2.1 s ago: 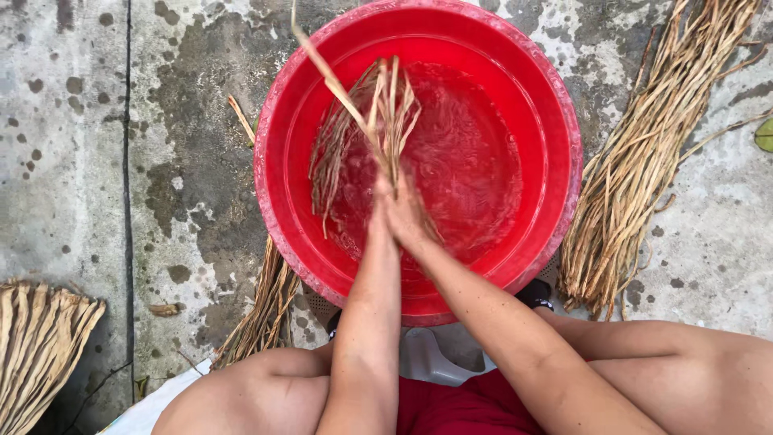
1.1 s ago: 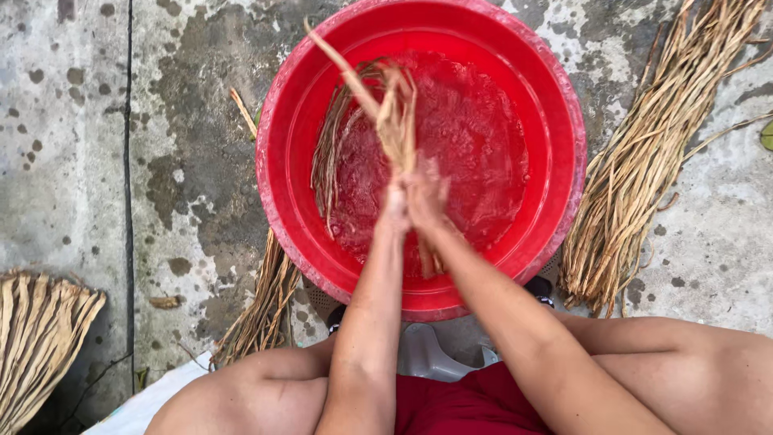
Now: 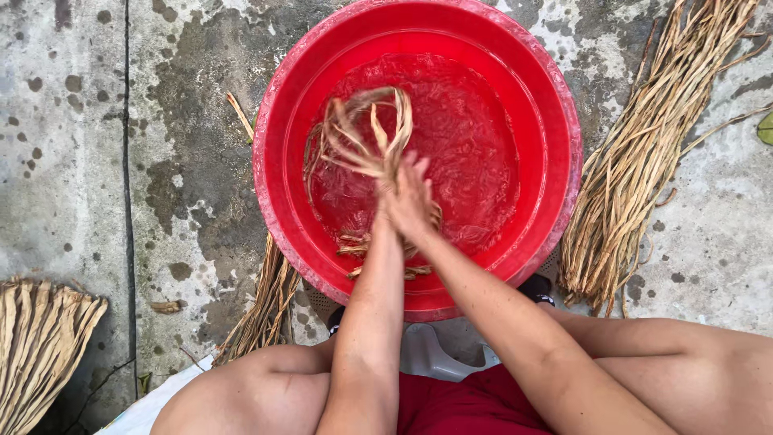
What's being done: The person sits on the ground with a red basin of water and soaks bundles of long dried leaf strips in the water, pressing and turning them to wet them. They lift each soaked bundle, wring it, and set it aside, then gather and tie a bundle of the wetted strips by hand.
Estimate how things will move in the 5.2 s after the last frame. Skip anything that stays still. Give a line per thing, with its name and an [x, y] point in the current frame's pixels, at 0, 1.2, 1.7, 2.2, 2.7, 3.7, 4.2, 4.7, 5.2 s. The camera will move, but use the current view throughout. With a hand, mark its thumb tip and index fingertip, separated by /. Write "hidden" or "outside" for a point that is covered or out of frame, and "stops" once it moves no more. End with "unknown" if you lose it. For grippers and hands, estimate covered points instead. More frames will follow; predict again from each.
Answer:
bundle of dried leaf strips: [380, 157] [432, 153] [439, 156] [415, 154] [435, 180] [381, 251] [379, 247] [450, 259] [458, 205]
left hand: [385, 170]/[410, 153] [444, 168]/[448, 172] [431, 183]/[436, 184] [417, 167]/[434, 161] [452, 181]/[456, 183] [409, 174]/[436, 173] [414, 172]/[438, 174] [470, 174]/[468, 181] [444, 171]/[424, 161]
right hand: [388, 176]/[401, 151] [444, 159]/[451, 152] [436, 173]/[441, 175] [427, 163]/[430, 146] [460, 158]/[459, 161] [431, 164]/[429, 149] [431, 166]/[435, 148] [476, 143]/[458, 155] [498, 161]/[485, 175]

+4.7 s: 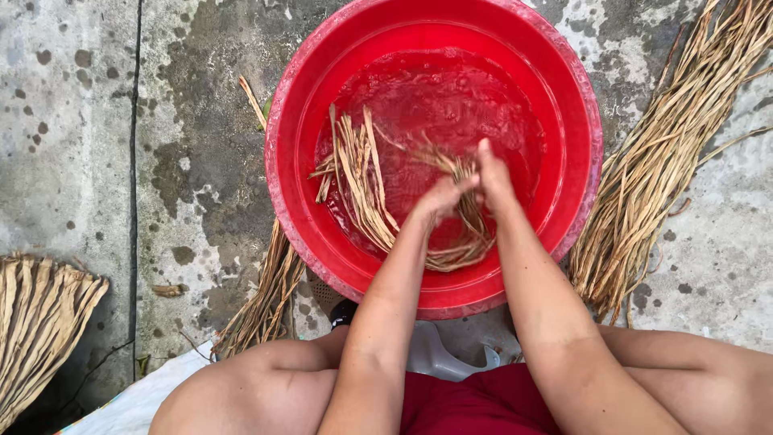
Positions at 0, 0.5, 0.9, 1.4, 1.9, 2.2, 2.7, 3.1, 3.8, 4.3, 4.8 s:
bundle of dried leaf strips: [453, 254] [464, 199] [432, 146] [429, 140] [433, 109] [435, 122] [397, 104] [376, 117] [412, 117] [398, 119] [432, 137]
left hand: [480, 169]/[476, 176] [453, 164]/[432, 153] [433, 167]/[454, 170] [432, 152]/[456, 158] [407, 74]/[419, 66] [445, 183]/[432, 159] [422, 166]/[443, 160] [398, 173]/[419, 163] [409, 176]/[428, 171] [395, 172]/[417, 160] [419, 186]/[424, 184]
right hand: [486, 136]/[467, 148] [508, 156]/[493, 170] [436, 156]/[433, 155] [437, 150]/[435, 142] [525, 108]/[480, 111] [514, 143]/[486, 154] [434, 159]/[436, 148] [406, 182]/[417, 154] [405, 187]/[418, 177] [408, 180]/[420, 161] [466, 163]/[469, 165]

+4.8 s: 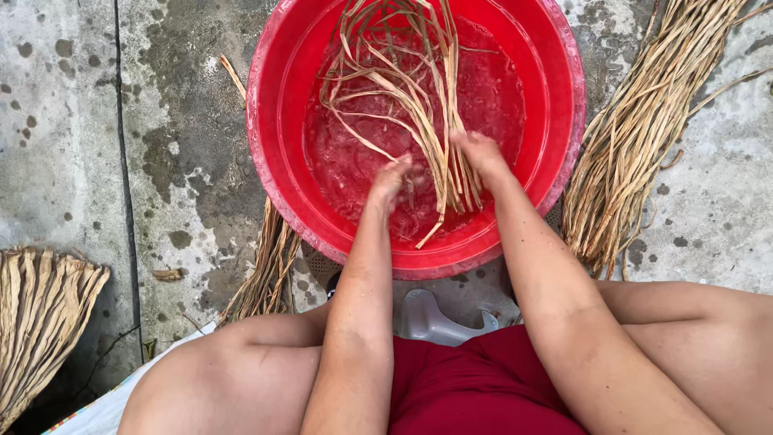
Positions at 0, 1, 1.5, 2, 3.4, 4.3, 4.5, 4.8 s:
bundle of dried leaf strips: [420, 109] [418, 121] [417, 115] [418, 115] [418, 114] [416, 122] stops
left hand: [410, 159]/[415, 158] [423, 183]/[421, 184] [422, 165]/[422, 163] [416, 159]/[414, 157] [405, 173]/[394, 154] [433, 173]/[429, 168] stops
right hand: [455, 133]/[460, 137] [446, 160]/[447, 155] [439, 161]/[438, 154] [444, 144]/[457, 138] [454, 151]/[465, 140] [438, 162]/[435, 154] stops

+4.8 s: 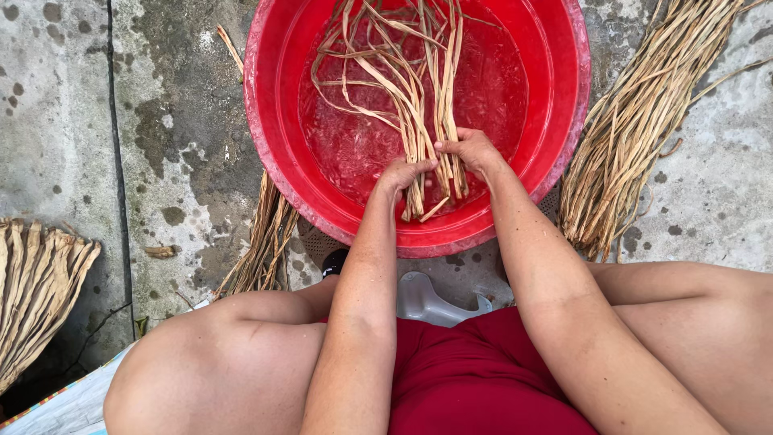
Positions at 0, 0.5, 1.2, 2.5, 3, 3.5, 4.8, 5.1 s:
bundle of dried leaf strips: [417, 106] [428, 106] [420, 107] [407, 105] [384, 108] outside [423, 24] outside
left hand: [431, 161]/[429, 157] [444, 187]/[437, 182] [432, 171]/[429, 169] [432, 155]/[419, 145] [361, 81]/[357, 65] [306, 95]/[320, 104] [389, 91]/[345, 85] outside
right hand: [438, 143]/[437, 139] [441, 135]/[441, 129] [436, 173]/[438, 173] [430, 199]/[427, 200] [438, 156]/[440, 148] [522, 61]/[526, 49] [517, 28]/[511, 30] outside

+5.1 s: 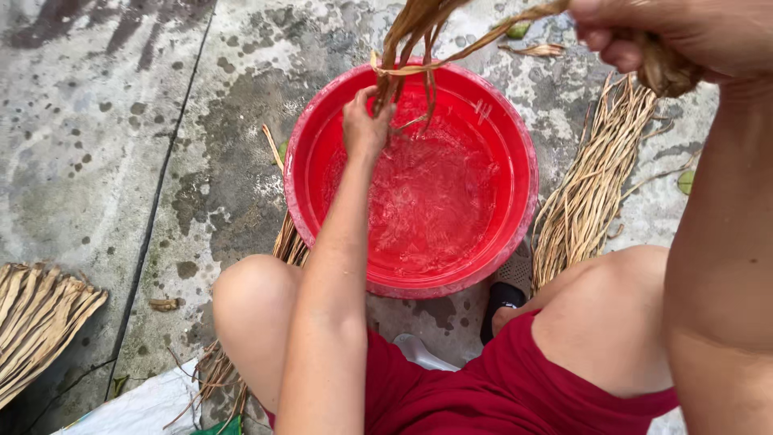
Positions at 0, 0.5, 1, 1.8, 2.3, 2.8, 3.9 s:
bundle of dried leaf strips: [417, 22] [458, 10] [437, 26] [462, 25] [487, 43] [441, 63] [407, 203]
left hand: [391, 109]/[368, 91] [308, 110]/[308, 104] [280, 105]/[282, 104] [297, 94]/[299, 91] [302, 142]/[293, 136] [318, 137]/[310, 113] [310, 174]/[308, 151]
right hand: [579, 8]/[594, 46] outside outside outside/[643, 4] outside/[630, 14] [569, 7]/[574, 31] [457, 244]/[467, 244]

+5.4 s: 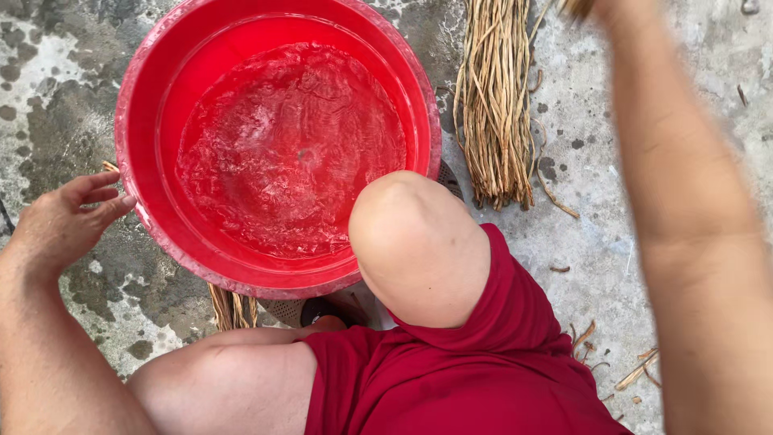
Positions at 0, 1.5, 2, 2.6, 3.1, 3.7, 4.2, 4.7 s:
bundle of dried leaf strips: [233, 308] [233, 308] [222, 289] [168, 292] [20, 344] outside [188, 148] [261, 165]
left hand: [133, 203]/[112, 178] [178, 296]/[162, 288] [266, 242]/[224, 237] [208, 257]/[197, 255] [131, 282]/[126, 277] outside [78, 187]/[72, 173] [87, 190]/[74, 195]

